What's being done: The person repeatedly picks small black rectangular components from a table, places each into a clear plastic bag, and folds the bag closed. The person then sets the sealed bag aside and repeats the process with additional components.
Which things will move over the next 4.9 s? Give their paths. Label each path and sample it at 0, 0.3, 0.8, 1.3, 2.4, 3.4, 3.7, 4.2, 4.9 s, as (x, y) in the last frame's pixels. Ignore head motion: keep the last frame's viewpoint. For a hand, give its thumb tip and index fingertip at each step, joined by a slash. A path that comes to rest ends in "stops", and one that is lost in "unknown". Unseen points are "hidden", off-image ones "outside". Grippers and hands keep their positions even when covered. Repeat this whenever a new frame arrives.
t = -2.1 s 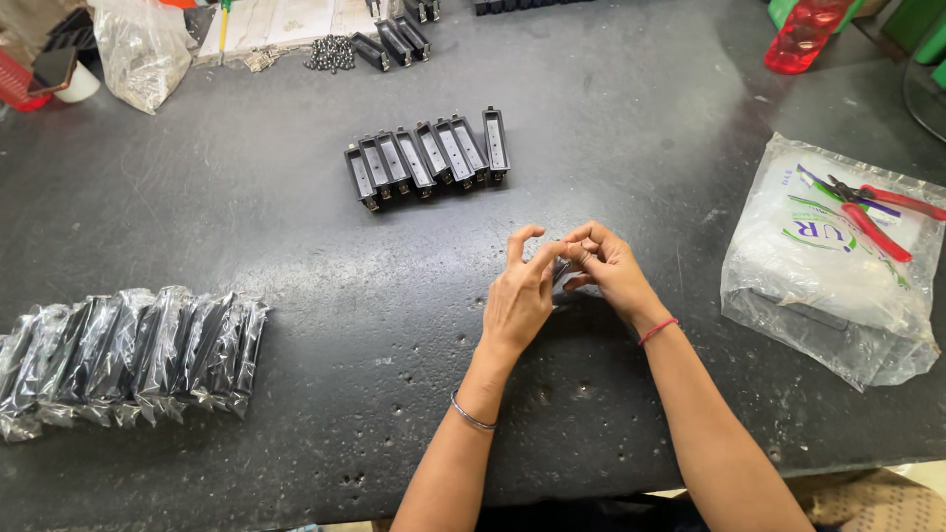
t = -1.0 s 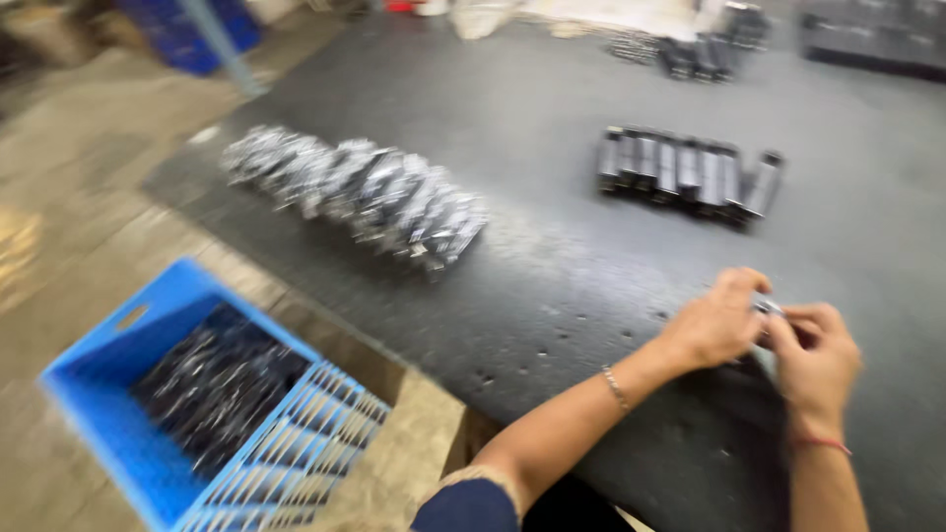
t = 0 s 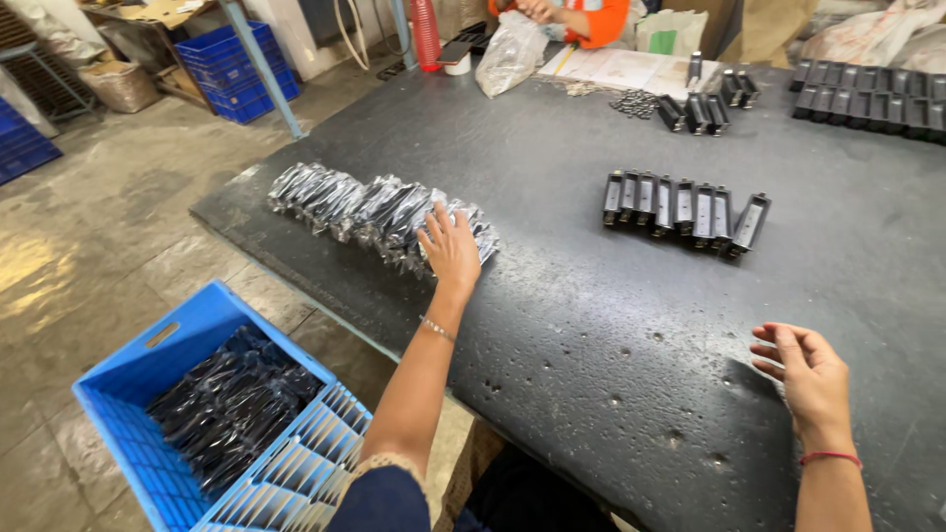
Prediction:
black component wrapped in clear bag: (482, 241) (473, 266) stops
black rectangular component: (704, 213) (704, 213) (704, 213) (704, 213) (704, 213) (712, 218) (745, 263) (767, 316) (760, 300)
black rectangular component: (721, 216) (721, 216) (721, 216) (721, 216) (721, 216) (735, 218) (771, 266) (798, 337) (796, 323)
black rectangular component: (749, 223) (749, 223) (749, 223) (749, 223) (749, 223) (764, 219) (797, 264) (832, 345) (828, 340)
left hand: (468, 227)/(464, 195) (746, 429)/(780, 411) outside outside (685, 294)/(689, 288) (701, 287)/(704, 283) (704, 285)/(705, 280) (793, 365)/(783, 318) (743, 330)/(726, 290)
right hand: (784, 329)/(769, 328) (793, 337)/(779, 335) (802, 336)/(787, 336) (807, 336)/(794, 336) (801, 374)/(790, 371) (736, 266)/(736, 253) (784, 321)/(785, 308) (795, 412)/(818, 388) outside

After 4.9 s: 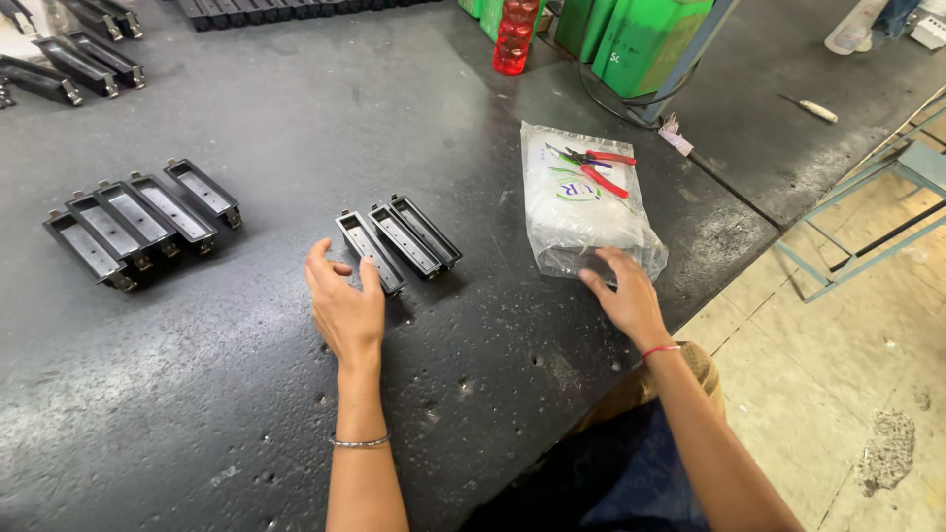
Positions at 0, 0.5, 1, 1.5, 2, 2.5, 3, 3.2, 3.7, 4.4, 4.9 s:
small clear plastic bag: hidden (561, 275) (419, 316) (403, 321) (389, 353) (398, 353) (393, 356) (404, 353) (402, 345) (368, 364) (393, 245)
left hand: (365, 261)/(322, 241) (410, 255)/(373, 222) (370, 261)/(370, 253) (295, 258)/(234, 253) (333, 278)/(327, 276) (324, 269)/(335, 288) (325, 273)/(324, 278) (325, 270)/(336, 285) (318, 267)/(327, 278) (282, 276)/(297, 300) (406, 286)/(411, 295)
right hand: (588, 274)/(596, 255) (548, 301)/(542, 295) (409, 233)/(404, 201) (394, 262)/(389, 263) (376, 274)/(374, 270) (364, 263)/(364, 275) (360, 272)/(361, 277) (361, 260)/(369, 282) (363, 260)/(352, 267) (380, 268)/(369, 292) (427, 227)/(413, 215)

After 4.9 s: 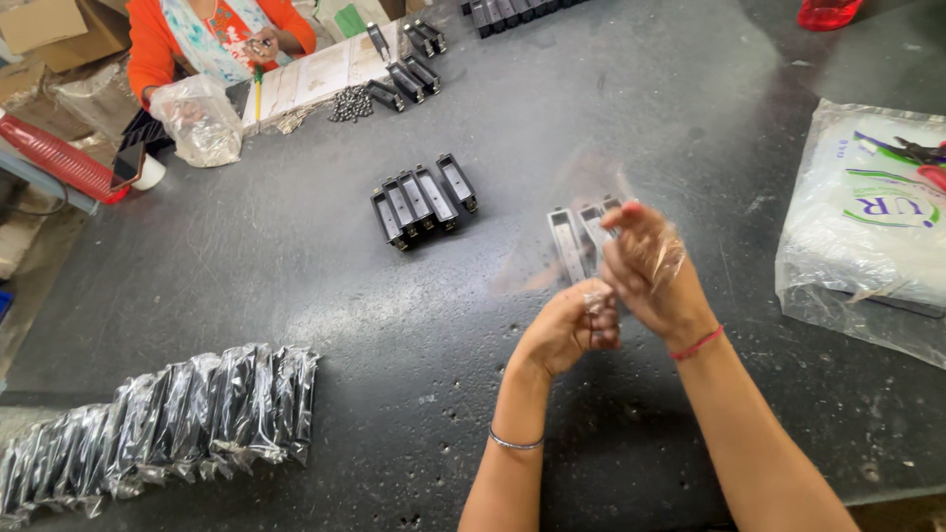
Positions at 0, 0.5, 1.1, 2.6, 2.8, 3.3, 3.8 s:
black rectangular component: (568, 245) (568, 245) (568, 245) (562, 255) (571, 256) (554, 285) (526, 295)
small clear plastic bag: (599, 244) (651, 245) (508, 262) (455, 301) (453, 300) (472, 291) (488, 286)
left hand: (605, 286)/(610, 296) (639, 329)/(631, 358) (472, 264)/(472, 268) (494, 271)/(494, 258) (495, 270)/(494, 259) (530, 269)/(528, 254) (559, 267)/(558, 252)
right hand: (636, 231)/(623, 218) (577, 246)/(617, 192) (521, 334)/(508, 272) (576, 265)/(586, 264) (594, 246)/(599, 246) (558, 278)/(562, 279) (568, 281)/(565, 279)

